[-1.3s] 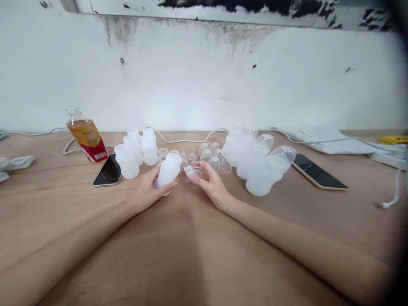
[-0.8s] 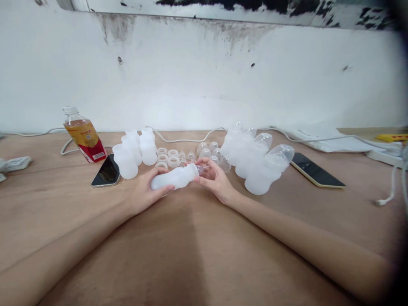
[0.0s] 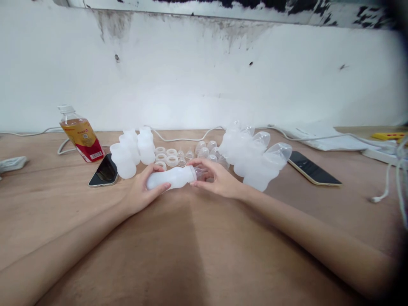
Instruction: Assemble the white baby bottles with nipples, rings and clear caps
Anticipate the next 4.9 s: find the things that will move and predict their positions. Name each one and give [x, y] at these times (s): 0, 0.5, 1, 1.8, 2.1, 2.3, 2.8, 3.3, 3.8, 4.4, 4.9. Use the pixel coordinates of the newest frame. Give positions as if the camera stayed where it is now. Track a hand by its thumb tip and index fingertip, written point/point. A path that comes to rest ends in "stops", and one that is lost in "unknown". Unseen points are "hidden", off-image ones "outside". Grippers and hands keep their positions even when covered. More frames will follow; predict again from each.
white baby bottle: [170, 178] [171, 178] [171, 181] [176, 184] [176, 184] [170, 176] [162, 168] [162, 169] [162, 169] [168, 175] [169, 175]
clear nipple with screw ring: [194, 173] [194, 173] [195, 176] [199, 180] [200, 181] [191, 164] [180, 152] [180, 152] [179, 152] [188, 162] [188, 163]
clear dome cap: [211, 161] [211, 161] [211, 161] [211, 161] [211, 161] [211, 163] [212, 172] [191, 173] [191, 172] [200, 159] [198, 163]
left hand: [170, 183]/[164, 174] [170, 184]/[164, 174] [170, 184]/[165, 175] [173, 195]/[173, 181] [172, 195]/[170, 181] [169, 187]/[161, 173] [163, 176]/[153, 171] [164, 175]/[159, 166] [164, 174]/[159, 166] [168, 183]/[165, 171] [169, 184]/[165, 172]
right hand: [192, 183]/[187, 167] [192, 180]/[188, 171] [191, 184]/[189, 175] [192, 168]/[200, 190] [193, 165]/[199, 192] [207, 151]/[207, 159] [211, 170]/[211, 162] [199, 166]/[193, 167] [198, 166]/[194, 170] [205, 159]/[202, 151] [201, 165]/[198, 153]

